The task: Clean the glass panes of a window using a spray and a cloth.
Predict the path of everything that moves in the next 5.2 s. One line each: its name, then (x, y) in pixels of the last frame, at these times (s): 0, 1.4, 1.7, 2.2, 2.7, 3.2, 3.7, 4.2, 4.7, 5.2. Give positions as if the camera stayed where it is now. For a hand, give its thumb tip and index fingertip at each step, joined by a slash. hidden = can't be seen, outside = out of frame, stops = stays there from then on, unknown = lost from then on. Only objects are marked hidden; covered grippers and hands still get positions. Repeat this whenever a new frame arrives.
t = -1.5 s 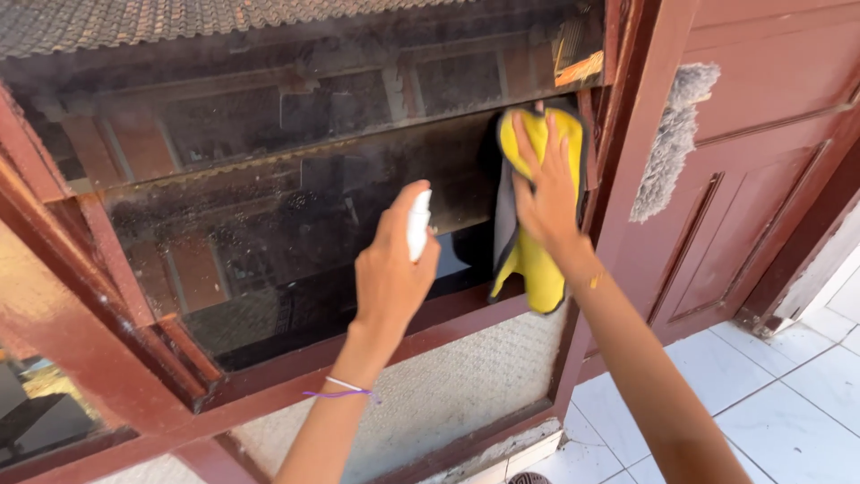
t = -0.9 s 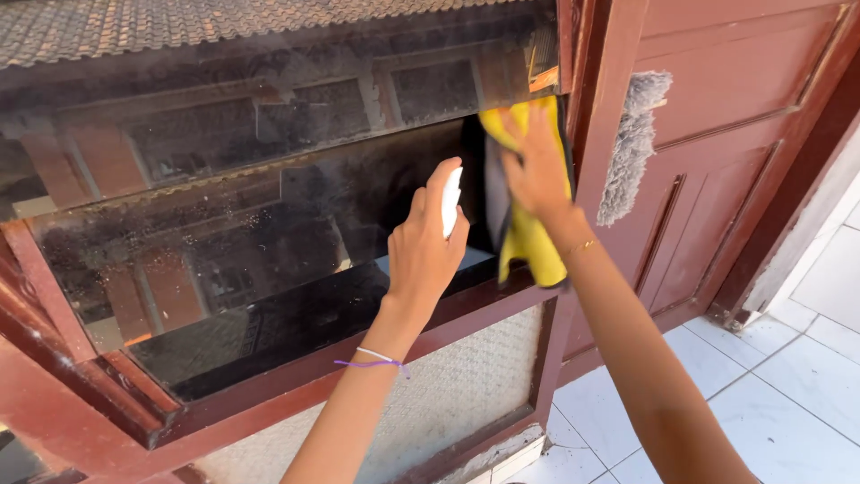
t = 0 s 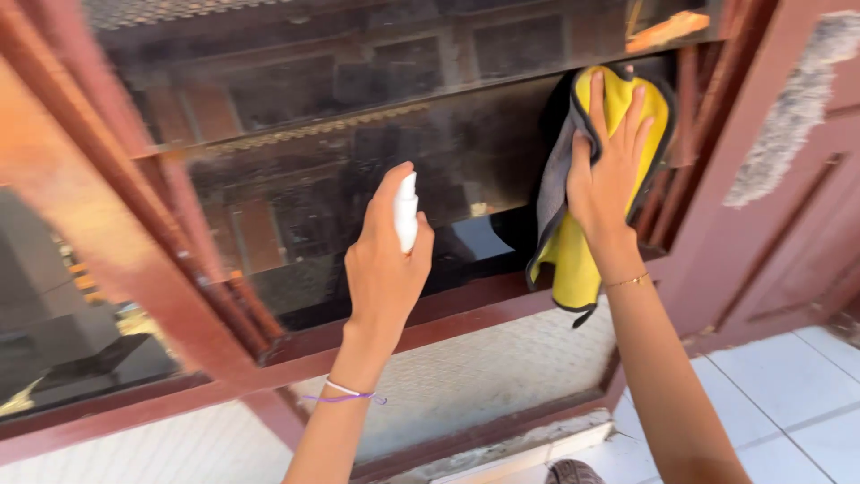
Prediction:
small white spray bottle: (406, 214) (482, 209) (483, 214) (449, 244) (354, 279) (381, 236) (315, 265) (345, 236) (322, 244) (300, 247)
yellow and grey cloth: (594, 186) (603, 222) (605, 171) (585, 220) (438, 251) (629, 192) (417, 220) (527, 195) (508, 201) (439, 210)
left hand: (419, 215)/(401, 167) (493, 214)/(484, 166) (494, 220)/(485, 171) (463, 247)/(449, 202) (375, 275)/(344, 232) (395, 243)/(373, 189) (337, 259)/(297, 218) (364, 234)/(332, 183) (343, 241)/(309, 192) (322, 245)/(280, 196)
right hand: (577, 140)/(589, 80) (588, 180)/(610, 130) (587, 112)/(595, 68) (565, 199)/(586, 143) (402, 272)/(384, 207) (630, 147)/(654, 93) (365, 212)/(332, 128) (546, 141)/(555, 89) (460, 144)/(507, 78) (404, 179)/(401, 114)

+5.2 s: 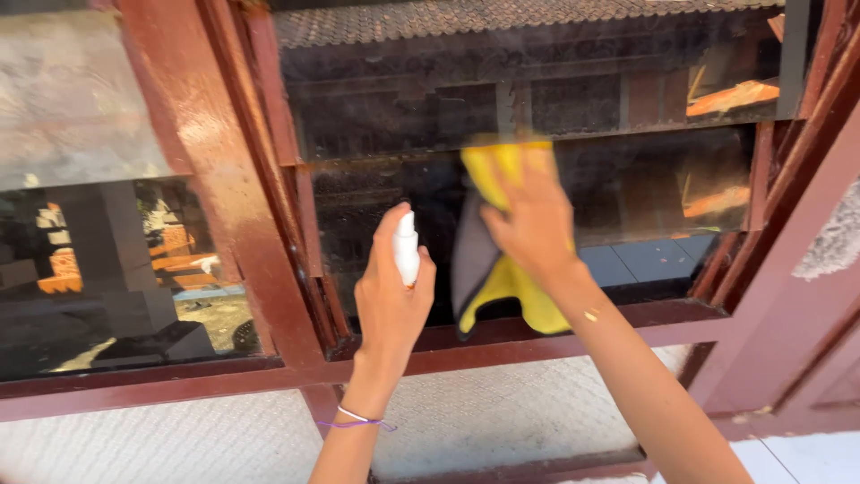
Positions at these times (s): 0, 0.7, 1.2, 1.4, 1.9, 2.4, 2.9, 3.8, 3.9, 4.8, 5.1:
small white spray bottle: (406, 249) (381, 245) (363, 251) (345, 242) (316, 230) (312, 271) (307, 280) (312, 275) (326, 287) (349, 281) (350, 283)
yellow and grey cloth: (513, 238) (499, 248) (426, 226) (430, 239) (405, 231) (389, 275) (378, 239) (384, 266) (389, 287) (493, 274) (426, 284)
left hand: (422, 250)/(400, 208) (395, 247)/(373, 203) (379, 252)/(353, 211) (363, 243)/(331, 201) (336, 233)/(304, 187) (333, 271)/(299, 230) (325, 277)/(293, 241) (333, 268)/(295, 235) (343, 284)/(311, 247) (364, 281)/(339, 244) (366, 284)/(338, 244)
right hand: (486, 210)/(493, 157) (481, 213)/(488, 160) (380, 207)/(382, 144) (384, 232)/(378, 161) (358, 215)/(352, 145) (348, 270)/(342, 200) (331, 226)/(317, 162) (345, 264)/(352, 216) (363, 289)/(357, 243) (470, 262)/(473, 210) (387, 288)/(375, 219)

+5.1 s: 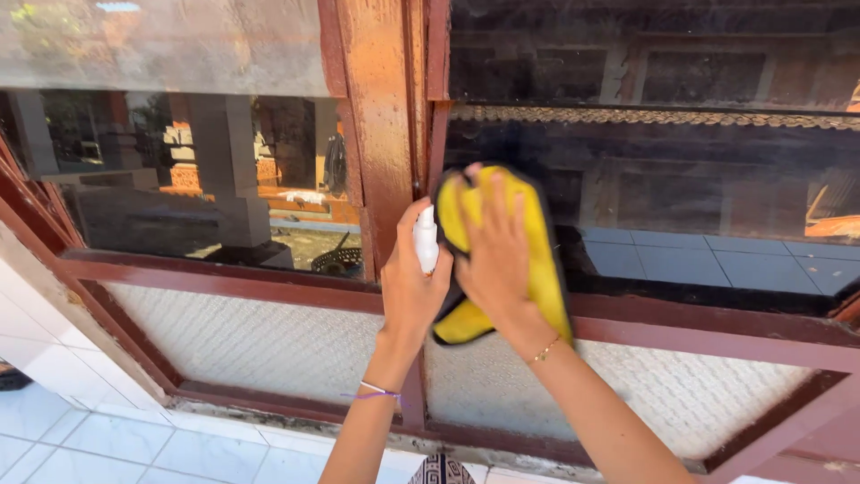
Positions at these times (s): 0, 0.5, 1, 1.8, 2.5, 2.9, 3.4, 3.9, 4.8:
small white spray bottle: (426, 241) (491, 238) (477, 230) (403, 230) (410, 226) (399, 216) (393, 212) (390, 202) (377, 200)
yellow and grey cloth: (500, 255) (691, 318) (708, 305) (603, 240) (541, 206) (538, 230) (508, 235) (499, 218) (463, 217)
left hand: (441, 244)/(420, 201) (503, 241)/(495, 191) (488, 231)/(479, 188) (420, 232)/(399, 192) (424, 227)/(405, 186) (411, 217)/(395, 178) (408, 216)/(388, 174) (406, 203)/(383, 164) (391, 201)/(370, 160)
right hand: (458, 253)/(459, 181) (691, 288)/(723, 247) (733, 257)/(733, 232) (553, 207)/(566, 145) (496, 167)/(498, 110) (509, 203)/(502, 136) (470, 215)/(463, 147) (456, 209)/(445, 143) (412, 198)/(392, 124)

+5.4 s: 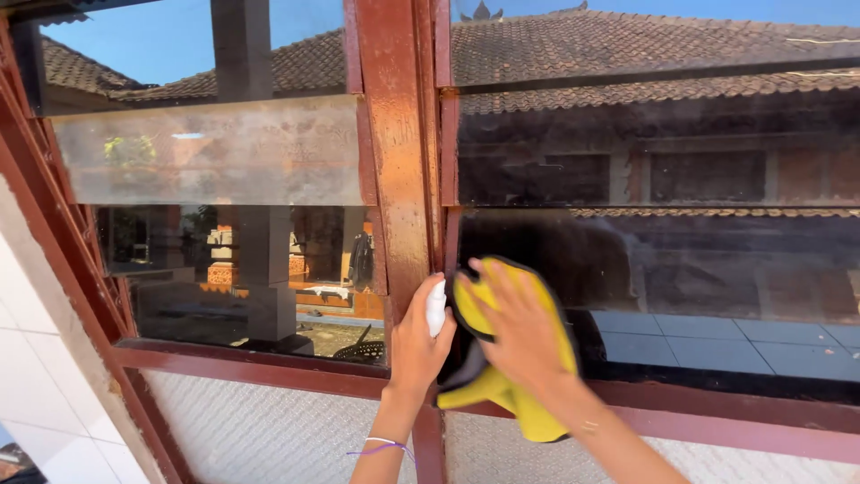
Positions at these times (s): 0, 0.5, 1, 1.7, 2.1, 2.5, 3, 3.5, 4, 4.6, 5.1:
small white spray bottle: (435, 309) (429, 316) (429, 316) (508, 338) (551, 330) (569, 349) (559, 390) (501, 396) (594, 398) (706, 385) (665, 422)
yellow and grey cloth: (511, 350) (494, 330) (496, 339) (567, 350) (712, 358) (627, 349) (839, 407) (568, 363) (789, 378) (758, 405) outside
left hand: (447, 311)/(435, 276) (441, 318)/(429, 281) (447, 319)/(426, 281) (526, 344)/(508, 300) (568, 335)/(549, 289) (588, 355)/(571, 309) (580, 394)/(559, 349) (521, 396)/(498, 355) (616, 405)/(597, 356) (725, 394)/(714, 344) (684, 433)/(672, 386)
right hand: (478, 339)/(463, 275) (449, 303)/(454, 245) (457, 307)/(463, 259) (512, 309)/(509, 256) (702, 317)/(735, 270) (605, 300)/(612, 254) (815, 335)/outside (502, 365)/(489, 307) (802, 321)/(823, 264) (730, 365)/(749, 307) outside

